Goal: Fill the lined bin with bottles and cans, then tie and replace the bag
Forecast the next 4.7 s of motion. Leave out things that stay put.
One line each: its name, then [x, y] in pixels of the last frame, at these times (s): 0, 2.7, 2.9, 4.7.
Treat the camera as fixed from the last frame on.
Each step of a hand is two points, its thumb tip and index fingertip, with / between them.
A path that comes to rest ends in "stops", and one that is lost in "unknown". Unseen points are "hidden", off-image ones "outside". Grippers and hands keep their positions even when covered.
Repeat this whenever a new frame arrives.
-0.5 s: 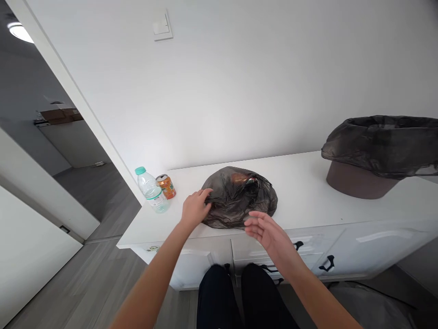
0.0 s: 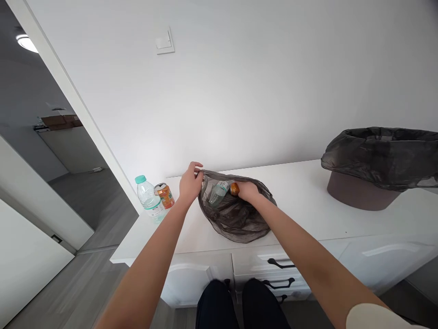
loose black garbage bag: [235, 210] [237, 209] [240, 211] [251, 208]
orange soda can: [235, 189] [144, 230] stops
clear plastic bottle with teal cap: [218, 193] hidden [213, 204] [167, 175]
left hand: [201, 173]/[204, 168] [216, 219]/[207, 201] [217, 216]/[204, 196] [222, 216]/[216, 202]
right hand: [237, 194]/[233, 187] [214, 202]/[205, 199] [220, 200]/[209, 196] [158, 176]/[170, 164]

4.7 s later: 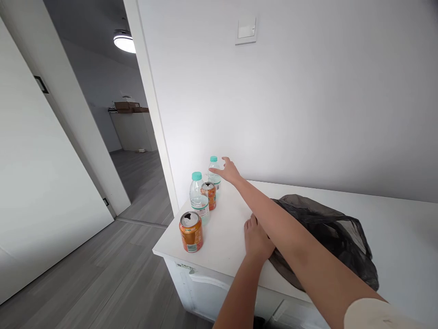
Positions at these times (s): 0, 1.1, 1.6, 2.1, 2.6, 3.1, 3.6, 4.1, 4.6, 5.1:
loose black garbage bag: [325, 239] [299, 186] [309, 203] [323, 250] [302, 248] [306, 247] [290, 246] [292, 246] [289, 247] [306, 244]
left hand: [276, 234]/[267, 214] [239, 172]/[242, 163] [235, 201]/[237, 195] unknown
right hand: [211, 169]/[222, 158] [386, 179]/[390, 175] [427, 223]/[425, 215] [416, 248]/[385, 231] [299, 224]/[289, 209] [311, 208]/[299, 205] [304, 216]/[304, 207] [304, 205]/[298, 197] [295, 208]/[291, 200] [337, 199]/[330, 201]

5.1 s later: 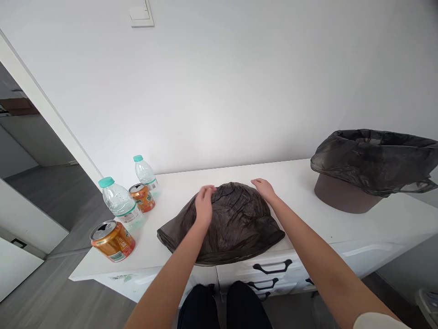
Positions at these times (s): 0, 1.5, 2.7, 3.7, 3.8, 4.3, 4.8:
loose black garbage bag: [226, 224] [194, 230] [195, 222] [195, 222] [197, 219] [198, 234] [196, 234]
left hand: [210, 190]/[216, 188] [167, 232]/[174, 222] [198, 228]/[188, 211] [181, 238]/[178, 228] [186, 241]/[180, 229] [173, 229]/[170, 217] [199, 225]/[198, 212]
right hand: [249, 180]/[249, 181] [203, 190]/[200, 187] [218, 185]/[215, 186] [228, 191]/[229, 189] [230, 186]/[230, 182] [187, 232]/[181, 224] [196, 213]/[193, 205]

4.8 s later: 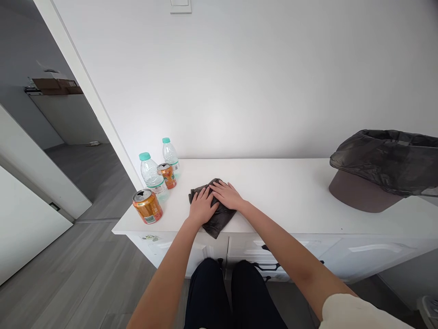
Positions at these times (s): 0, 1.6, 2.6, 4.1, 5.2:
loose black garbage bag: [214, 207] [217, 197] [216, 195] [222, 196] [295, 163]
left hand: [217, 201]/[215, 191] [200, 191]/[201, 198] [221, 199]/[220, 191] [231, 203]/[224, 190] [310, 172]/[300, 165]
right hand: [214, 190]/[210, 185] [230, 189]/[234, 191] [223, 195]/[221, 187] [248, 198]/[246, 185] [332, 207]/[324, 195]

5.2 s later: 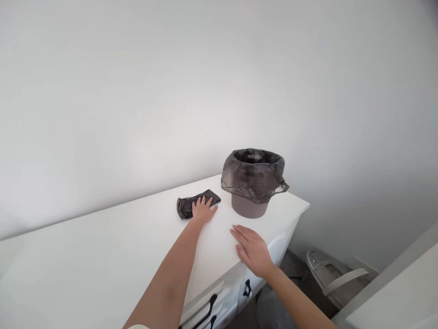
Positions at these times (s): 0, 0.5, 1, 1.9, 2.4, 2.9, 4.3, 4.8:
loose black garbage bag: [198, 204] [216, 187] [207, 224] stops
orange soda can: outside outside outside outside outside outside outside [63, 219]
brown bin with black liner: [252, 183] [252, 183] [252, 183] [252, 183] [257, 189] [154, 217] [89, 270] [89, 270]
left hand: [217, 205]/[211, 198] [233, 187]/[231, 182] [196, 250]/[196, 235] outside outside outside outside outside
right hand: [238, 243]/[230, 230] [236, 244]/[227, 227] [236, 257]/[228, 244] unknown

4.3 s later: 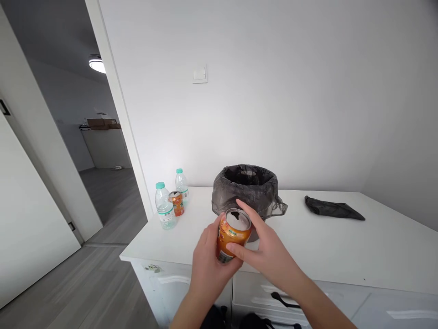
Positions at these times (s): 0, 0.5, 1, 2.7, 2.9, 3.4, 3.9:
clear plastic bottle with teal cap: [164, 207] [164, 207] [164, 207] [264, 133] [253, 155] [247, 176] [249, 177]
orange soda can: [233, 235] [238, 170] hidden hidden hidden hidden hidden
left hand: [236, 246]/[219, 213] [207, 272]/[209, 255] [204, 276]/[207, 260] [224, 158]/[231, 157] [213, 172]/[222, 173] [239, 179]/[237, 169] [240, 181]/[236, 169]
right hand: [234, 249]/[240, 204] [234, 168]/[239, 154] [242, 187]/[237, 180] [264, 102]/[267, 108] [250, 133]/[254, 135] [243, 175]/[248, 168] [244, 178]/[247, 174]

